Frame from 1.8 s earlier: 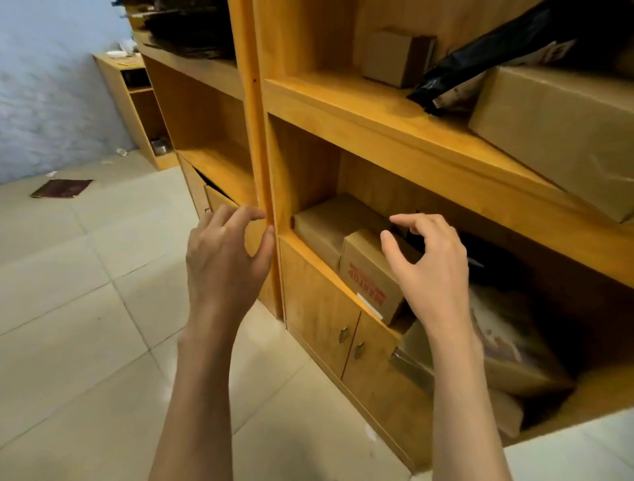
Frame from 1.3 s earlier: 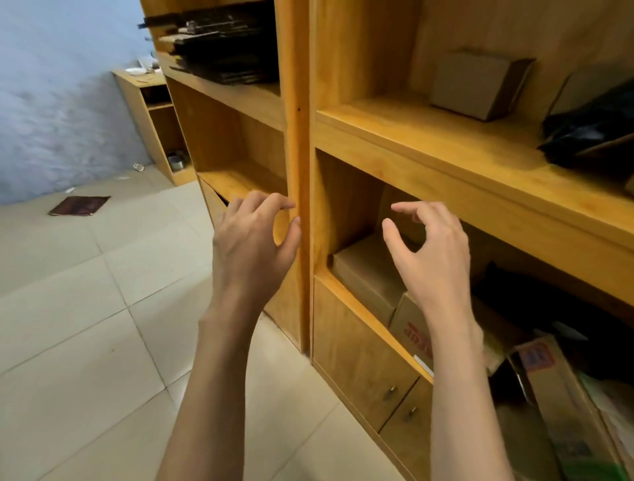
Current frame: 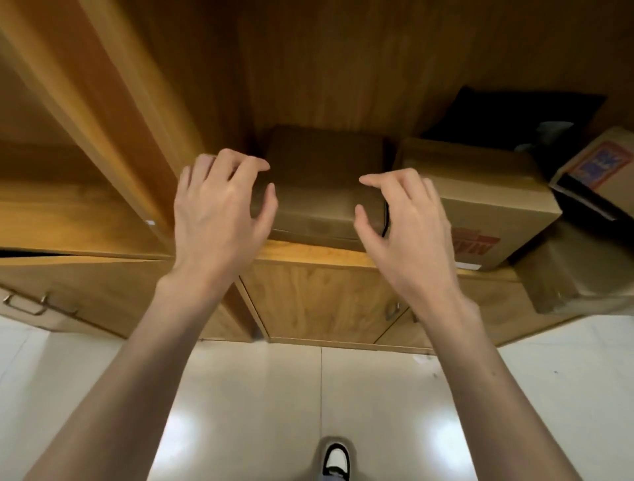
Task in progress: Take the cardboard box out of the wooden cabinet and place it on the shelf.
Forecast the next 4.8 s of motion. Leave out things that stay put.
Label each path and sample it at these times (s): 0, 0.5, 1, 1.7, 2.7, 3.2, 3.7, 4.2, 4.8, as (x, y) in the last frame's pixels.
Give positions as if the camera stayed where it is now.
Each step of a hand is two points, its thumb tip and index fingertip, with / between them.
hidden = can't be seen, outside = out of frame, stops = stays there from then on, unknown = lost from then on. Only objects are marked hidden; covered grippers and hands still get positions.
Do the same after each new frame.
square cardboard box with red-bordered sticker: (319, 186) (319, 186) (317, 187) (307, 208) hidden hidden hidden hidden hidden
left hand: (271, 181)/(260, 166) (288, 200)/(270, 180) (276, 191)/(251, 188) (258, 216)/(228, 209) unknown
right hand: (358, 207)/(363, 181) (335, 208)/(351, 186) (339, 199)/(377, 182) (332, 222)/(387, 203) unknown

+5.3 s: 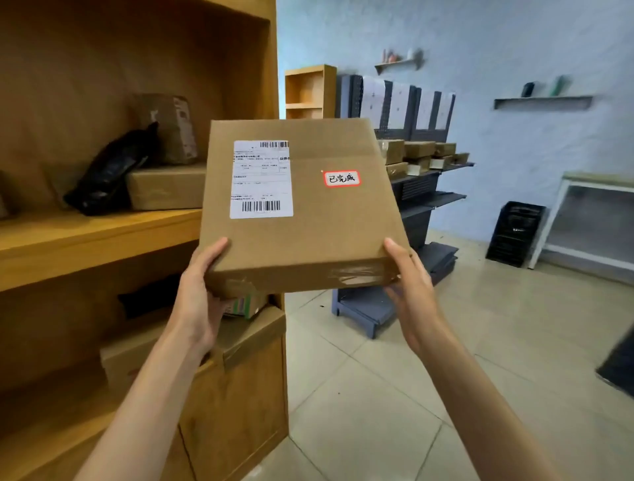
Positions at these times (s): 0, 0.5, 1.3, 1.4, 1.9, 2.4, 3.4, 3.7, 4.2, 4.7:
square cardboard box with red-bordered sticker: (299, 203) (402, 189) (439, 159) (443, 157) (435, 145) (423, 130) (412, 129) (408, 129) (405, 129) (403, 130)
left hand: (226, 238)/(231, 229) (348, 203)/(346, 196) (410, 166)/(401, 163) (416, 162)/(405, 161) (409, 152)/(402, 151) (405, 137)/(397, 134) (403, 132)/(393, 132) (399, 128)/(390, 128) (397, 123)/(386, 125) (390, 124)/(382, 127)
right hand: (382, 238)/(384, 236) (462, 220)/(462, 215) (474, 175)/(473, 175) (478, 169)/(475, 168) (461, 152)/(461, 152) (442, 136)/(441, 136) (422, 131)/(415, 134) (419, 128)/(412, 132) (414, 126)/(410, 126) (411, 125)/(408, 126)

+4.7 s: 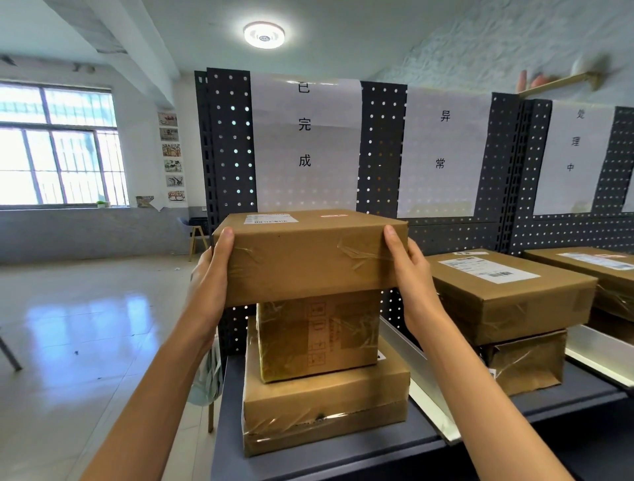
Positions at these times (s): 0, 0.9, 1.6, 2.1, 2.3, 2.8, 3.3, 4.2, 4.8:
square cardboard box with red-bordered sticker: (309, 254) (333, 239) stops
left hand: (223, 227)/(235, 230) (75, 432)/(60, 412) unknown
right hand: (386, 227)/(384, 225) (217, 390)/(231, 348) unknown

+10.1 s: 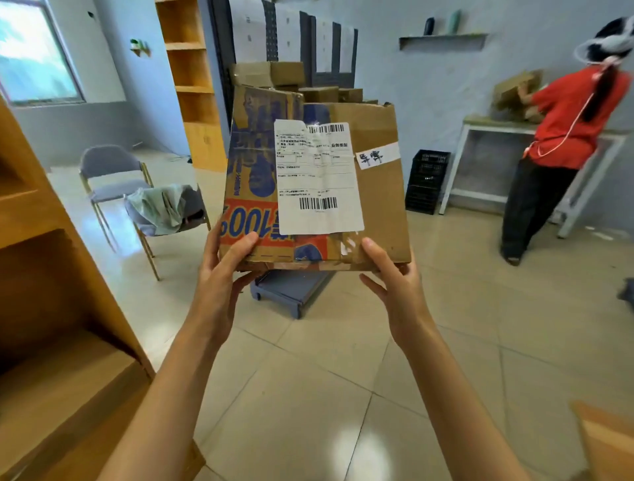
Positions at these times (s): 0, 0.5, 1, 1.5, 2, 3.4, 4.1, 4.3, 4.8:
cardboard box with blue, red and green print: (315, 181) (366, 138) (404, 136) (388, 123) (376, 109) (281, 87) (277, 99) (278, 98) (273, 87)
left hand: (257, 237)/(240, 213) (327, 156)/(316, 148) (389, 137)/(378, 133) (406, 120)/(386, 117) (389, 108)/(377, 103) (332, 70)/(322, 71) (317, 68)/(313, 72) (320, 69)/(312, 72) (339, 85)/(331, 78)
right hand: (364, 243)/(380, 225) (390, 161)/(403, 156) (431, 143)/(438, 143) (435, 122)/(434, 120) (412, 104)/(414, 104) (340, 69)/(338, 70) (329, 68)/(328, 73) (331, 67)/(327, 73) (346, 83)/(344, 77)

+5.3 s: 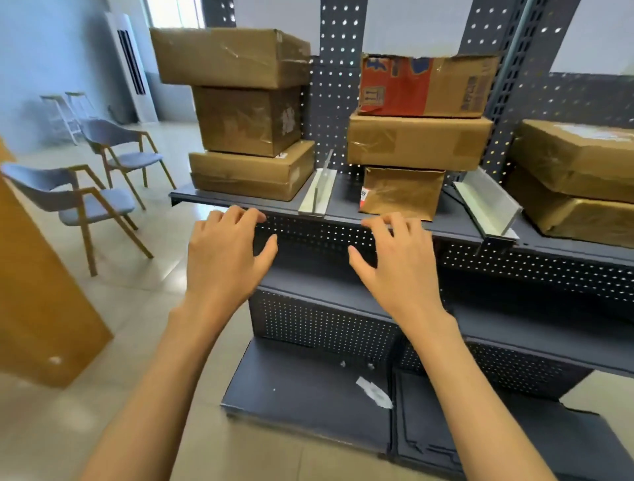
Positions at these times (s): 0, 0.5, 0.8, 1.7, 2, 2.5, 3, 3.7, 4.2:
left hand: (269, 236)/(254, 225) outside outside outside outside outside outside outside outside
right hand: (355, 252)/(371, 231) (71, 243)/(85, 207) outside outside outside outside outside outside outside

